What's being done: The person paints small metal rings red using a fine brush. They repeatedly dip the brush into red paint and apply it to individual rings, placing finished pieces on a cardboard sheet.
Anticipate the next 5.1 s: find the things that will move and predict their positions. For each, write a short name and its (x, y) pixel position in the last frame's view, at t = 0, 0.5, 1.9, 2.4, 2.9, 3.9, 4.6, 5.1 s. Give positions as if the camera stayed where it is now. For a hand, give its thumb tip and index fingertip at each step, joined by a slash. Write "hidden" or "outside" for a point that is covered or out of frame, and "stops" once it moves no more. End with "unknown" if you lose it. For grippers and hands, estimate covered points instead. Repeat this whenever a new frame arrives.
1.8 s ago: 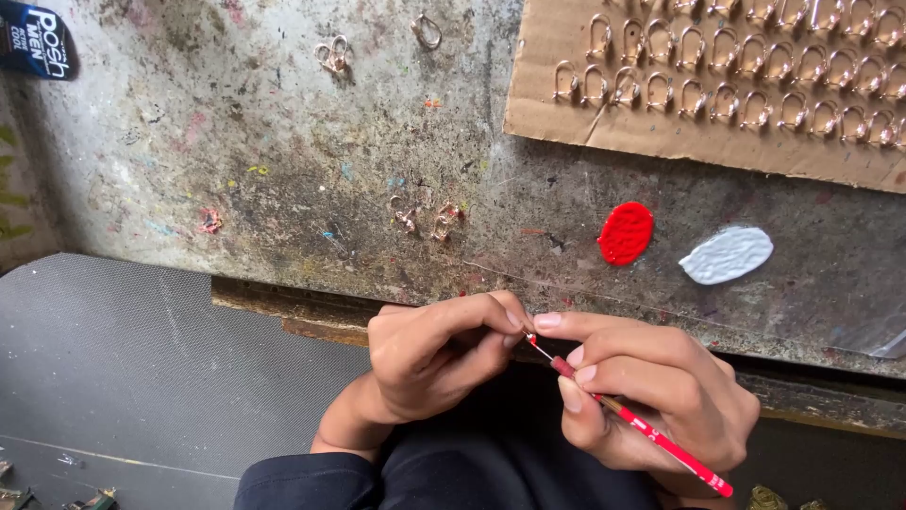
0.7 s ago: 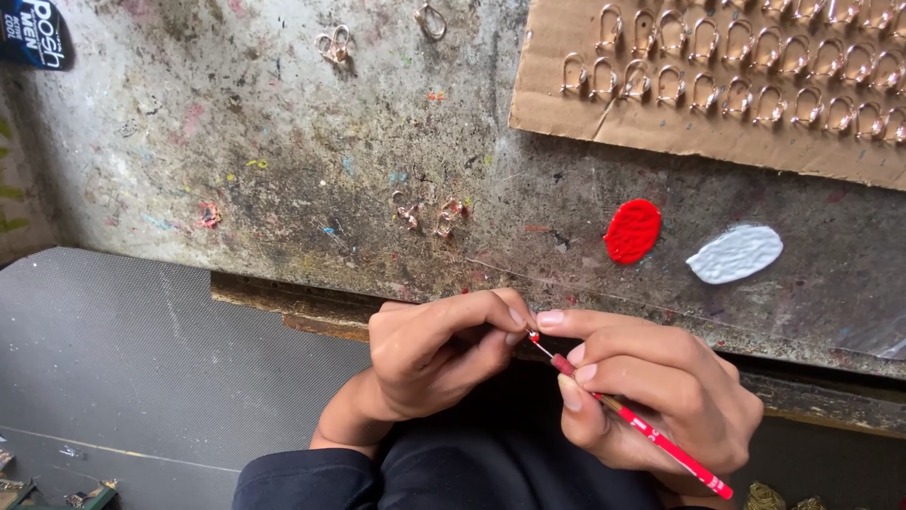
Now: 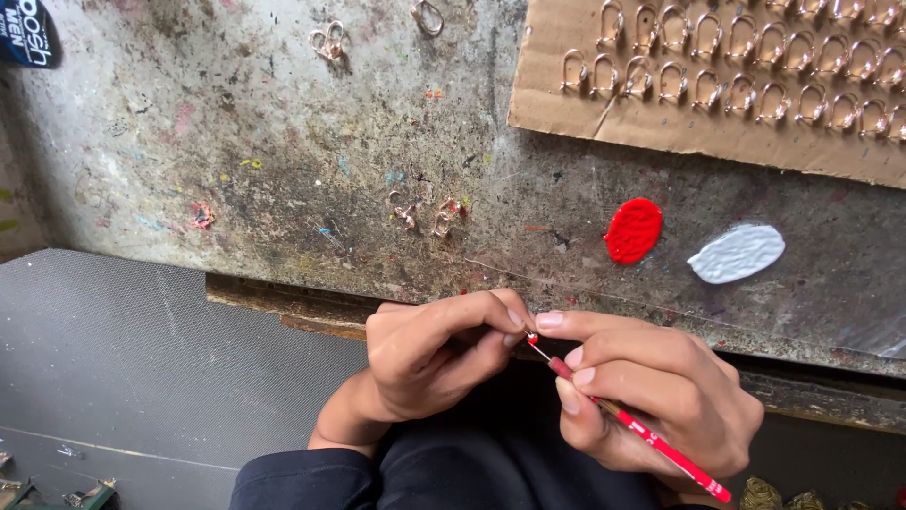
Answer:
fine red-handled paint brush: (631, 422) (634, 421) (631, 422) (639, 426) (730, 355) (655, 423) (631, 409) (632, 407)
right hand: (564, 373)/(580, 377) (567, 378)/(589, 376) (564, 375)/(586, 376) (578, 384)/(604, 380) (675, 281)/(694, 308) (570, 373)/(598, 384) (559, 365)/(582, 363) (561, 361)/(583, 362)

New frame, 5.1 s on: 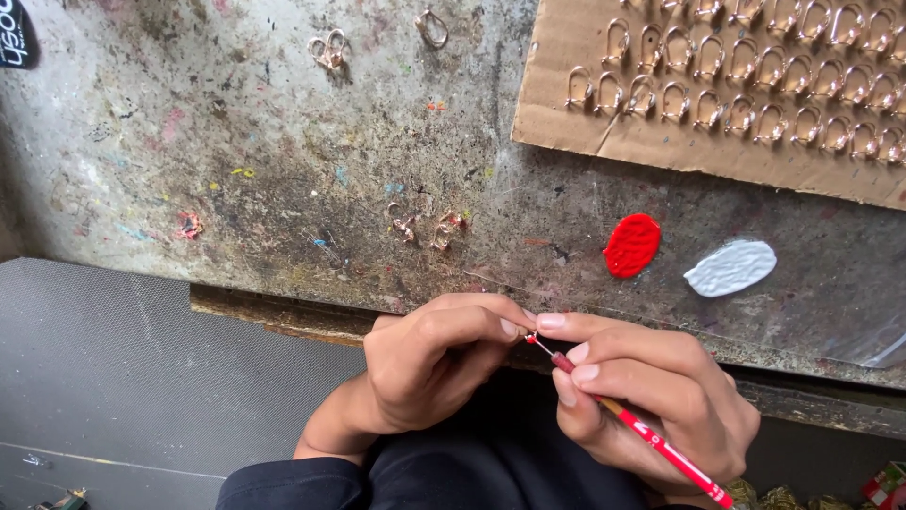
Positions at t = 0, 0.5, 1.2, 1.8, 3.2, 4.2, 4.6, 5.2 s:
fine red-handled paint brush: (633, 422) (634, 422) (634, 422) (637, 425) (626, 426) (625, 425) (627, 427) (734, 491)
small metal ring: (529, 336) (530, 337) (529, 337) (530, 336) (528, 338) (527, 337) (527, 338) (522, 412)
left hand: (508, 338)/(504, 327) (507, 338)/(503, 327) (508, 338)/(503, 327) (508, 336)/(503, 327) (509, 336)/(501, 327) (509, 335)/(501, 329) (508, 336)/(503, 327) (494, 405)/(492, 401)
right hand: (561, 376)/(583, 376) (561, 375)/(589, 375) (562, 374)/(585, 375) (563, 373)/(585, 376) (556, 379)/(585, 379) (558, 379)/(586, 380) (561, 382)/(589, 380) (679, 440)/(707, 444)

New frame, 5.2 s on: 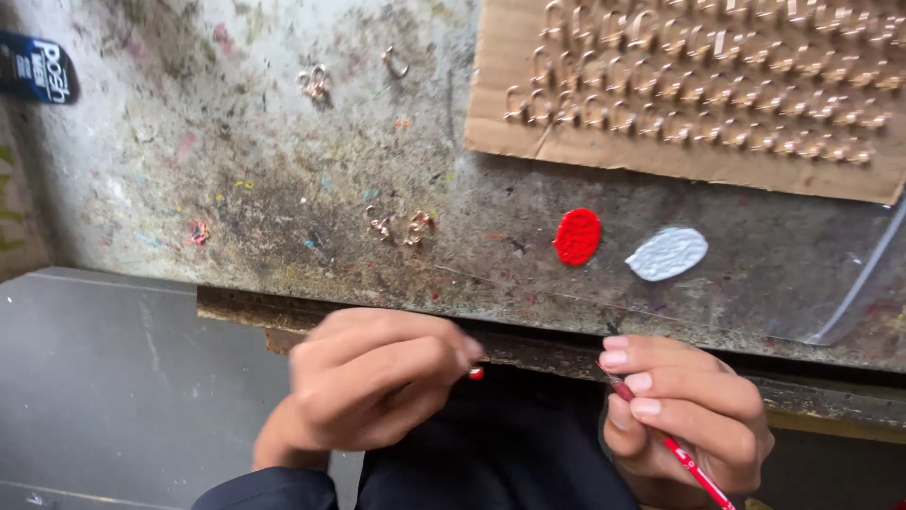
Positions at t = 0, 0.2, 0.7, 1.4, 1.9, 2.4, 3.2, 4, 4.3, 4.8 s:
fine red-handled paint brush: (670, 443) (681, 448) (687, 448) (696, 450) (700, 446) (688, 431) (684, 410) (640, 303) stops
small metal ring: (375, 217) (375, 217) (375, 217) (375, 217) (375, 217) hidden hidden (507, 355) stops
left hand: (451, 364)/(452, 364) (449, 235)/(443, 255) outside outside outside (442, 211)/(445, 173) (447, 357)/(456, 344) (504, 358)/(496, 350) (498, 350)/(496, 347) (500, 345)/(492, 343)
right hand: (622, 402)/(648, 406) (633, 408)/(660, 411) (642, 409)/(655, 408) (647, 407)/(663, 411) (654, 405)/(670, 408) (641, 386)/(672, 410) (654, 394)/(657, 372) (605, 272)/(628, 297) (604, 270)/(624, 295) (605, 274)/(620, 295)

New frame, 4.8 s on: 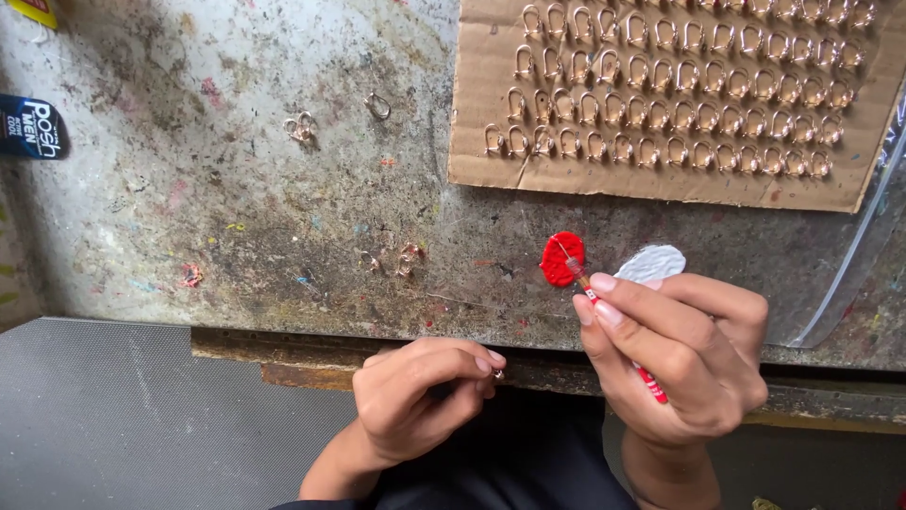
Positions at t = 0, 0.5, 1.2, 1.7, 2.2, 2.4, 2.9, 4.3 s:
fine red-handled paint brush: (613, 322) (648, 361) (589, 424) (588, 417) (591, 430) (608, 430) (630, 337) (587, 411)
small metal ring: (498, 373) (492, 366) (494, 355) stops
left hand: (489, 369)/(480, 368) (484, 359)/(475, 357) (476, 348)/(476, 339) stops
right hand: (584, 294)/(600, 314) (626, 346)/(678, 362) (522, 384)/(541, 387) (524, 378)/(542, 382) (532, 406)/(559, 398) (552, 403)/(582, 408) (571, 280)/(593, 300) (521, 378)/(539, 381)

